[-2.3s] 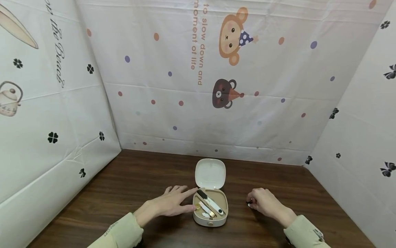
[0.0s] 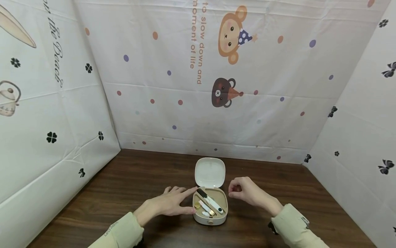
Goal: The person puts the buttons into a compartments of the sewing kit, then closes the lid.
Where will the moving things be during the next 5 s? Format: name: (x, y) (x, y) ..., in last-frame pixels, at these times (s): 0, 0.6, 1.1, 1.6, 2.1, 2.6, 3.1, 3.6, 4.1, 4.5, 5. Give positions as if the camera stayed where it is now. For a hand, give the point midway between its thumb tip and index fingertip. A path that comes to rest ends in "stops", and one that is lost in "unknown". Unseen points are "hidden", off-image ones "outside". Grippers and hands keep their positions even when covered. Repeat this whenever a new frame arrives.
right hand: (231, 197) (218, 195) (211, 194) (210, 193) (211, 195) (237, 193) (255, 207) (255, 206) (254, 206) (255, 206) (257, 205)

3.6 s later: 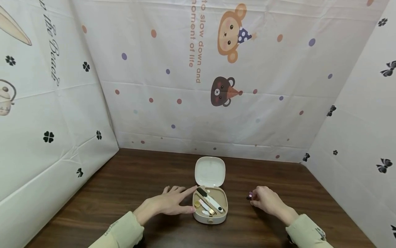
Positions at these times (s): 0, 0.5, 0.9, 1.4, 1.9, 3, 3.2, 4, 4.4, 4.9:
right hand: (254, 205) (253, 206) (254, 205) (256, 204) (252, 202) (226, 195) (221, 195) (215, 194) (214, 194) (223, 191)

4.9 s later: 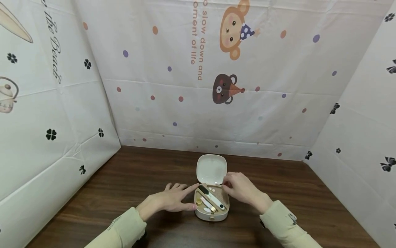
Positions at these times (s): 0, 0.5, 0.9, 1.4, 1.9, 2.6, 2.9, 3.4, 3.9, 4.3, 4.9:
right hand: (225, 189) (248, 192) (253, 197) (251, 199) (252, 199) (251, 200) (252, 201) (252, 200) (254, 201) (250, 198) (238, 193)

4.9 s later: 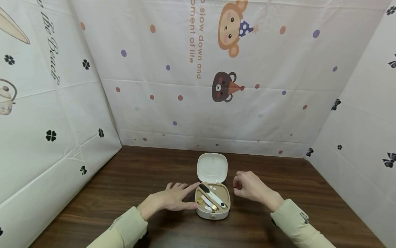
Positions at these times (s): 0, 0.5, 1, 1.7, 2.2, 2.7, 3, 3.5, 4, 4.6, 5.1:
right hand: (238, 192) (226, 190) (219, 189) (218, 189) (219, 190) (234, 188) (250, 190) (260, 199) stops

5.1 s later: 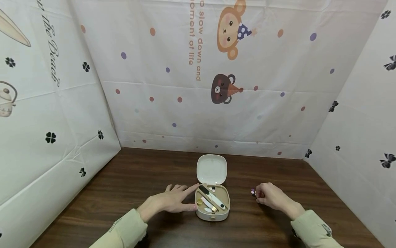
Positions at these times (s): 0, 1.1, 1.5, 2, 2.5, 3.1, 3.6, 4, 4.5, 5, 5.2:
right hand: (259, 203) (229, 193) (222, 193) (218, 193) (217, 193) (230, 191) (250, 192) (258, 196) stops

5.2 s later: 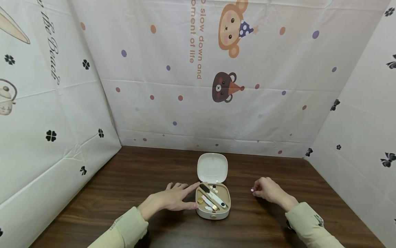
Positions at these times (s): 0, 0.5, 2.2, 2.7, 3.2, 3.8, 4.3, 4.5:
right hand: (256, 196) (256, 196) (256, 196) (255, 196) (251, 195) (249, 195) (246, 194) (244, 194)

